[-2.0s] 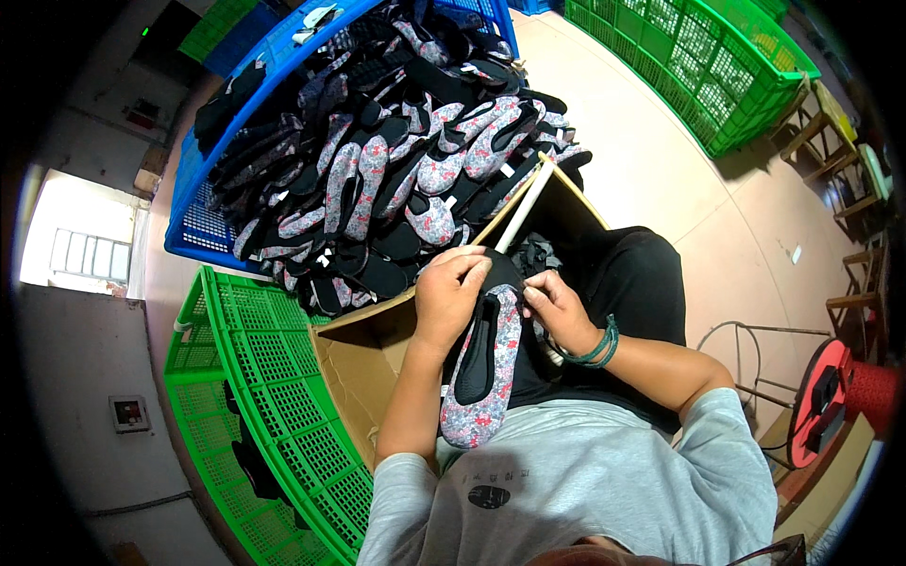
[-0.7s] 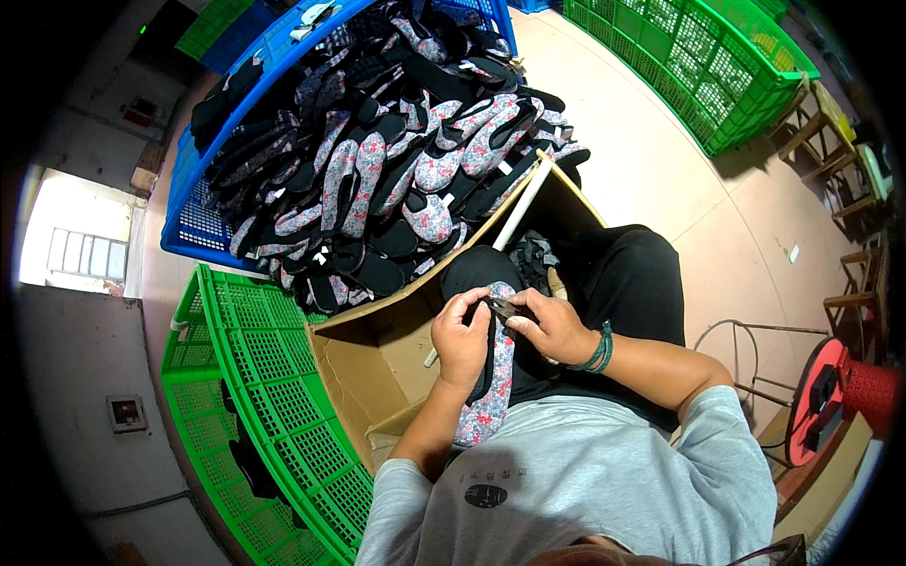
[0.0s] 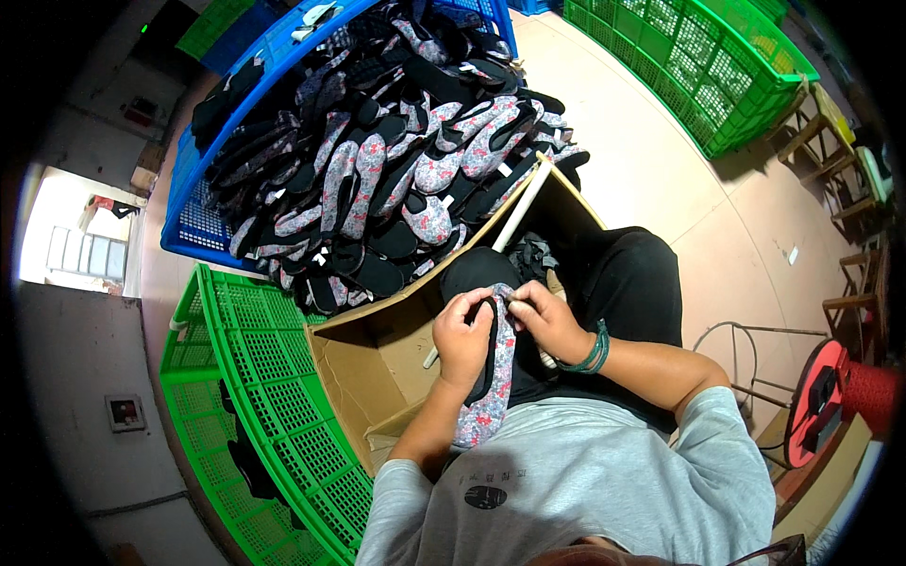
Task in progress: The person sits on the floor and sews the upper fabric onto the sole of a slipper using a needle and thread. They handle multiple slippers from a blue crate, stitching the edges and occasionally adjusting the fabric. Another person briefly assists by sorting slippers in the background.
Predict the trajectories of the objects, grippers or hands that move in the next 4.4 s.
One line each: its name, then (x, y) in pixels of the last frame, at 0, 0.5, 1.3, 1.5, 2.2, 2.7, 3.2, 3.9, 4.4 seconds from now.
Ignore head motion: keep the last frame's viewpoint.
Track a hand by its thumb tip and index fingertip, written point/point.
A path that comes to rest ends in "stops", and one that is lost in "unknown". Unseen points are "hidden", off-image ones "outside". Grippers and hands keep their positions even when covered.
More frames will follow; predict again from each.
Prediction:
floral slipper with black sole: (488, 368) (478, 367) (478, 373) (478, 374) (482, 374) (483, 370) (496, 364) (511, 350) (507, 380)
small thread snips: (514, 304) (524, 288) (517, 292) (523, 296) (527, 295) (518, 299) (520, 286) (524, 271) (524, 319)
left hand: (484, 307)/(485, 293) (483, 305)/(484, 285) (491, 311)/(489, 291) (478, 342)/(472, 321) (419, 346)/(414, 346) (482, 332)/(484, 284) (498, 297)/(492, 260) (492, 288)/(498, 268) (487, 345)/(490, 334)
right hand: (515, 304)/(513, 302) (507, 298)/(507, 281) (508, 305)/(505, 279) (507, 313)/(507, 284) (509, 310)/(509, 289) (502, 316)/(504, 289) (516, 302)/(517, 280) (526, 283)/(518, 271) (527, 332)/(512, 325)

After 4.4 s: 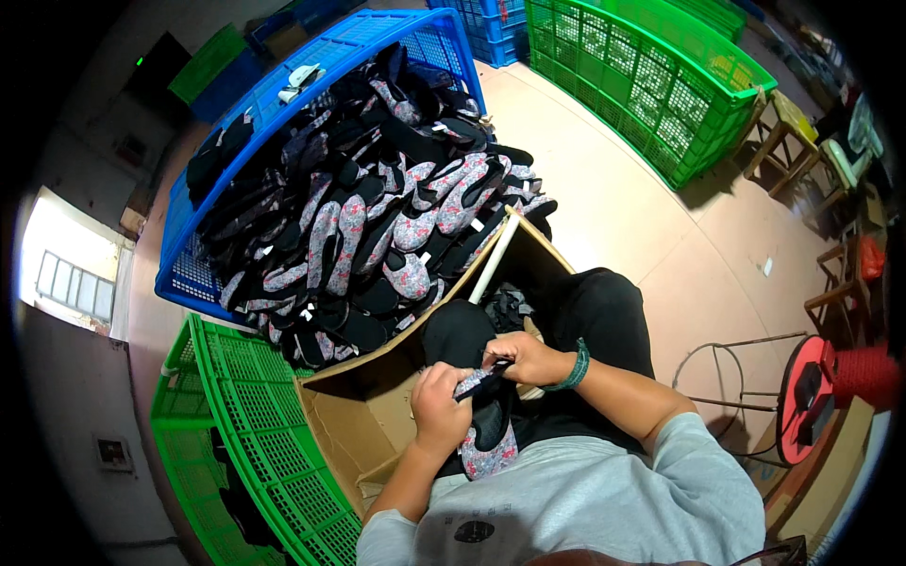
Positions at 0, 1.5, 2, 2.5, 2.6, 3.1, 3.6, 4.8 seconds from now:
floral slipper with black sole: (487, 419) (472, 366) (481, 376) (477, 376) (476, 376) (477, 374) (480, 372) (486, 373)
small thread snips: (500, 362) (500, 339) (505, 340) (505, 339) (503, 340) (503, 340) (503, 325) (482, 327)
left hand: (466, 388)/(467, 377) (459, 356)/(439, 340) (448, 357)/(446, 342) (435, 356)/(431, 349) (433, 351)/(429, 344) (439, 332)/(437, 333) (437, 325)/(437, 326) (457, 320)/(457, 324)
right hand: (503, 374)/(488, 368) (484, 354)/(481, 346) (488, 361)/(492, 353) (490, 361)/(493, 353) (489, 360)/(492, 352) (488, 362)/(491, 351) (488, 336)/(488, 313) (485, 336)/(484, 323)

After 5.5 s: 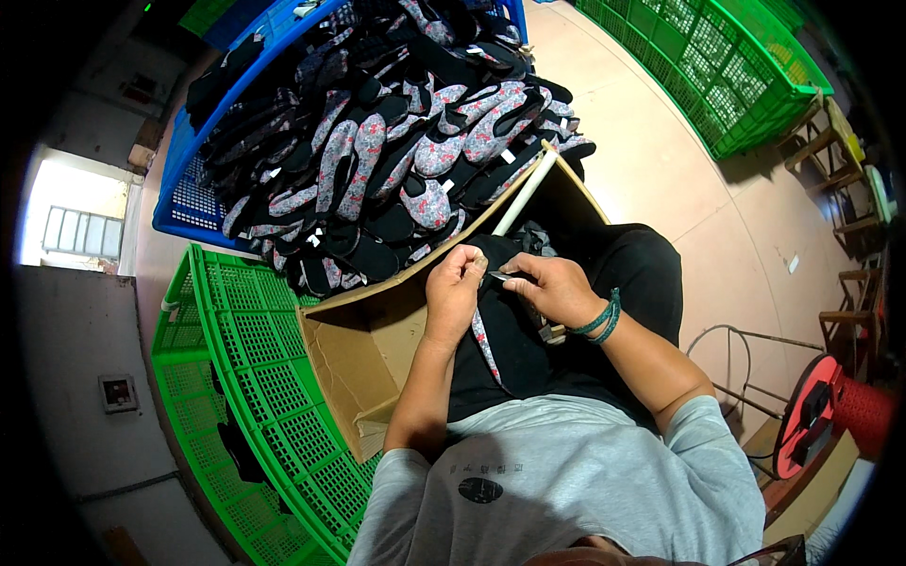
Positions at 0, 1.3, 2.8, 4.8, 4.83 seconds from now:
floral slipper with black sole: (507, 323) (501, 325) (485, 310) (495, 314) (496, 312)
small thread snips: (508, 276) (531, 271) (521, 275) (501, 322) (501, 321)
left hand: (484, 260)/(483, 263) (466, 320)/(464, 313) (443, 268)/(462, 261) (472, 302)/(477, 300) (471, 301)/(473, 300)
right hand: (509, 287)/(512, 273) (515, 286)/(520, 272) (505, 291)/(516, 284) (501, 343)/(507, 319) (498, 341)/(506, 318)

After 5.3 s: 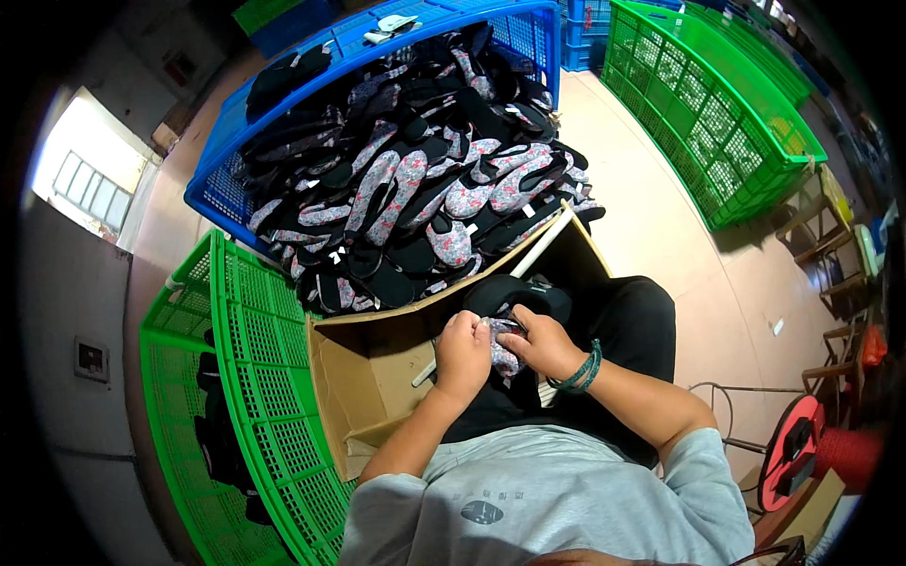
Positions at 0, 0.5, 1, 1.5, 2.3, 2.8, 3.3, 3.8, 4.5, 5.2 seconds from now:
floral slipper with black sole: (504, 331) (496, 307) (495, 310) (495, 315) (497, 311) (481, 309) (481, 311) (490, 311) stops
small thread snips: (511, 327) (517, 288) (517, 289) (518, 292) (515, 310) (499, 316) (497, 324) (497, 330) stops
left hand: (482, 321)/(477, 329) (491, 330)/(485, 329) (496, 338)/(487, 331) (501, 343)/(489, 336) (477, 335)/(470, 325) (454, 329)/(451, 319) (469, 321)/(465, 304) (487, 328)/(472, 304) (487, 331)/(477, 306) (491, 333)/(481, 308)
right hand: (502, 339)/(515, 326) (493, 303)/(492, 302) (495, 303)/(499, 297) (495, 304)/(499, 297) (501, 313)/(506, 308) (479, 327)/(493, 311) (477, 333)/(489, 316) (477, 336)/(488, 318) stops

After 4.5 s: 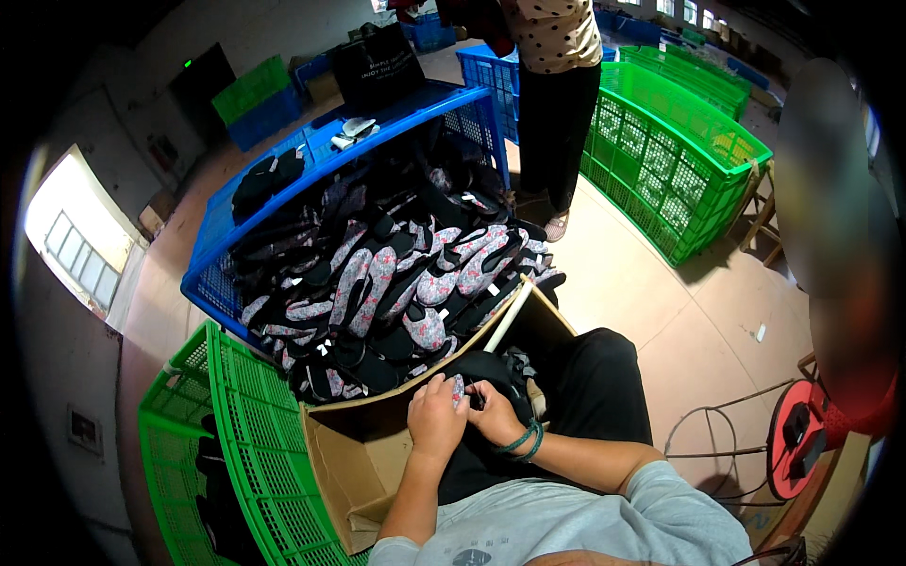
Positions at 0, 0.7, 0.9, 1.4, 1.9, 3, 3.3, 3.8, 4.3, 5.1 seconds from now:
floral slipper with black sole: (466, 382) (466, 381) (466, 382) (468, 384) (470, 390) (460, 387) (461, 385) (475, 402) (477, 420) (459, 441)
small thread snips: (476, 399) (478, 400) (478, 401) (478, 401) (508, 368) (473, 391) (479, 392) (528, 362) (525, 378) (529, 394)
left hand: (463, 401)/(451, 380) (466, 402)/(454, 382) (466, 402)/(454, 382) (467, 406)/(454, 383) (471, 417)/(462, 391) (443, 384)/(436, 376) (438, 387)/(435, 381) (458, 409)/(461, 410) (466, 440)/(468, 426) (507, 413)/(521, 431)
right hand: (458, 409)/(466, 392) (462, 408)/(467, 394) (461, 408)/(466, 394) (462, 412)/(468, 396) (504, 386)/(505, 361) (469, 402)/(478, 395) (470, 407)/(481, 402) (511, 370)/(510, 365) (506, 389)/(504, 387) (514, 400)/(509, 400)

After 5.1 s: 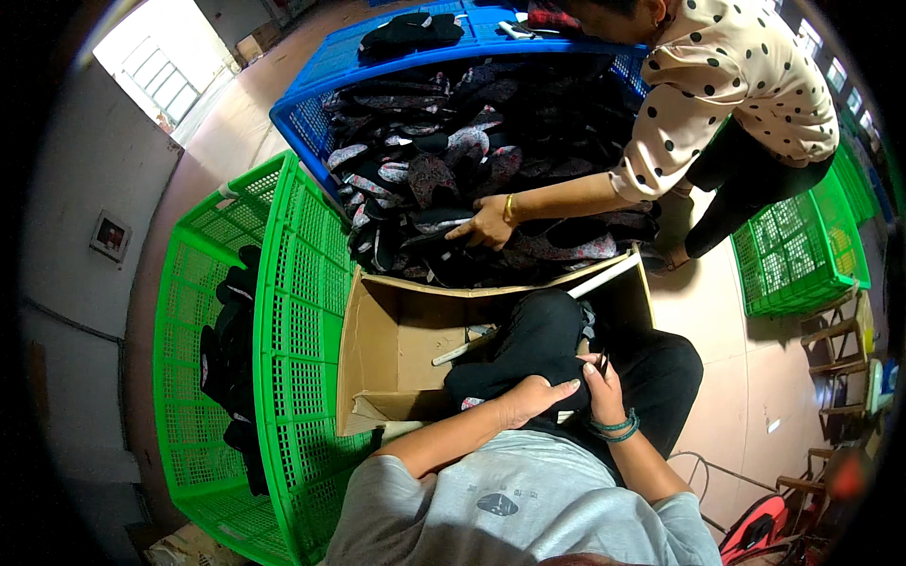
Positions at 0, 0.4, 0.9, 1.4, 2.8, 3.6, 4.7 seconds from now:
floral slipper with black sole: (517, 379) (562, 378) (581, 398) (575, 388) hidden hidden hidden
small thread snips: (602, 365) (627, 362) (668, 357) (656, 331) (714, 333) (709, 335) (589, 367)
floral slipper with black sole: hidden hidden hidden hidden (492, 265) (494, 297) (525, 392)
left hand: (580, 376)/(579, 398) (572, 398)/(565, 385) (529, 381)/(538, 387) (536, 388)/(537, 390) (473, 288)/(457, 248) (490, 308)/(478, 304) (546, 366)/(544, 361)
right hand: (586, 364)/(580, 361) (613, 359)/(604, 365) (664, 359)/(648, 365) (639, 336)/(633, 338) (701, 322)/(699, 314) (696, 325)/(692, 317) (574, 369)/(568, 352)

